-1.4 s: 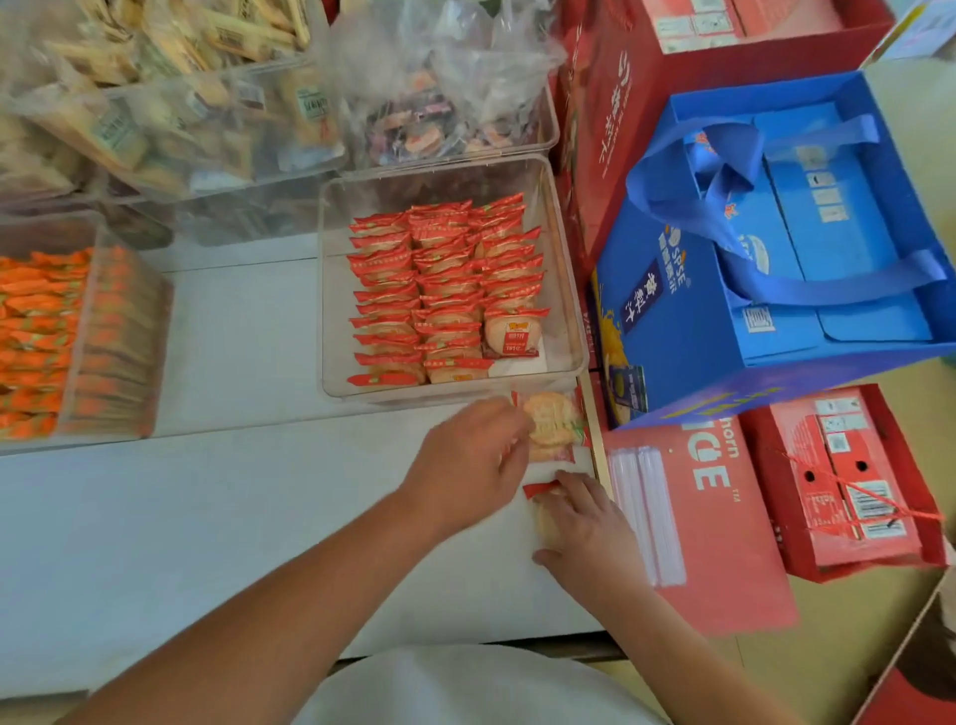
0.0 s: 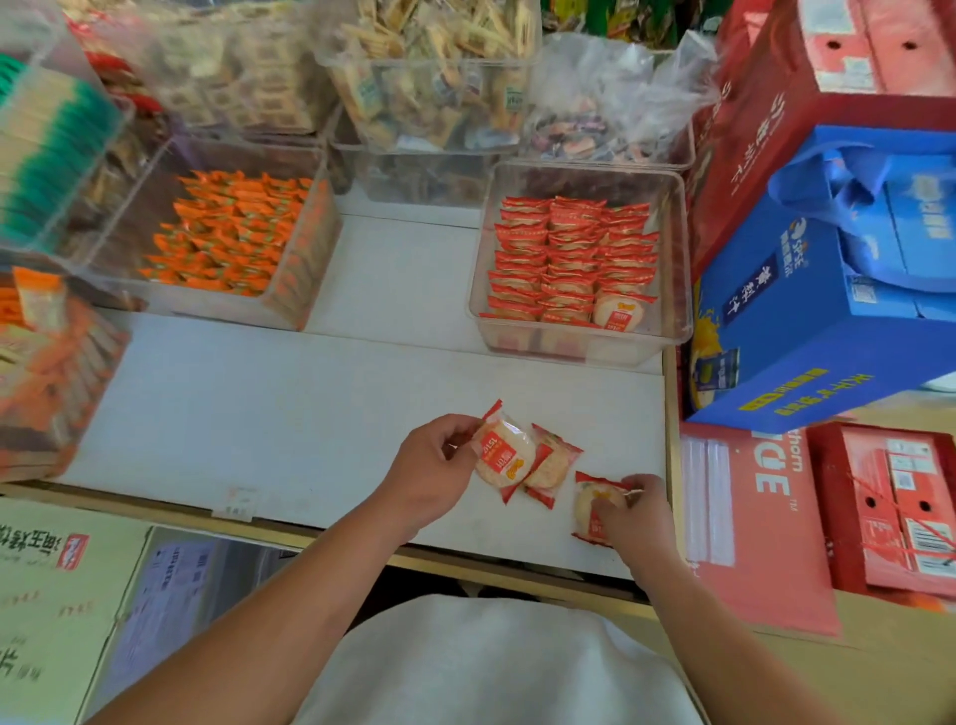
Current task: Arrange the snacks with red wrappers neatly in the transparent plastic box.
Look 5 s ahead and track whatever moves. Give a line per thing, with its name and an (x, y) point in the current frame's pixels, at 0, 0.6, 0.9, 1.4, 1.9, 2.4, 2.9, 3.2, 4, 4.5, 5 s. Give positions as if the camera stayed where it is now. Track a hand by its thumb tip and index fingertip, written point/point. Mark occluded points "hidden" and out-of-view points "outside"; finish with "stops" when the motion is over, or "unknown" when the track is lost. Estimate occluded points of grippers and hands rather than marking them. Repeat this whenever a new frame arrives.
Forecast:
red-wrapped round rice cracker: (503, 451) (600, 476) (643, 507) (655, 504) (588, 425) hidden hidden hidden hidden hidden hidden
red-wrapped round rice cracker: (548, 465) (544, 454) (549, 463) (552, 473) (517, 417) (575, 352) (615, 278) (630, 284) hidden hidden hidden
red-wrapped round rice cracker: (599, 508) (634, 481) hidden hidden hidden hidden hidden hidden hidden hidden hidden
left hand: (481, 437)/(489, 422) (589, 507)/(581, 461) (541, 475)/(523, 449) (538, 471)/(538, 458) (500, 425)/(485, 392) (562, 349)/(550, 327) (609, 287)/(606, 237) (572, 263)/(563, 232) (514, 281)/(525, 267) (482, 294)/(476, 269) (473, 301)/(464, 285)
right hand: (605, 500)/(625, 478) (599, 483)/(622, 462) (642, 506)/(675, 477) (656, 497)/(687, 478) (591, 413)/(613, 391) (613, 293)/(595, 295) (617, 279)/(619, 224) (626, 287)/(640, 257) (610, 325)/(608, 308) (559, 322)/(563, 292) (557, 302)/(563, 291)

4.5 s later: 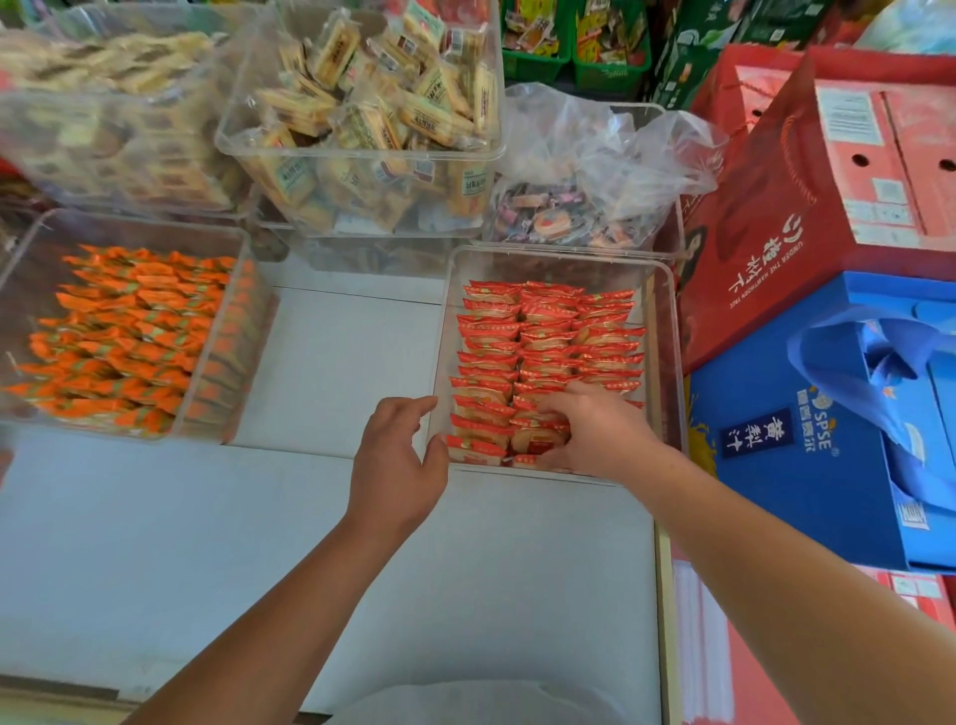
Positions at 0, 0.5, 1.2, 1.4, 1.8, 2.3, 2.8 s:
left hand: (441, 437)/(434, 400) (431, 446)/(420, 417) (224, 474)/(232, 449) (91, 454)/(101, 434) (18, 420)/(53, 424) (41, 391)/(67, 395) (89, 359)/(81, 337)
right hand: (535, 459)/(539, 411) (532, 432)/(538, 413) (260, 481)/(276, 489) (152, 449)/(171, 443) (150, 409)/(164, 395) (137, 363)/(140, 361) (141, 345)/(148, 342)

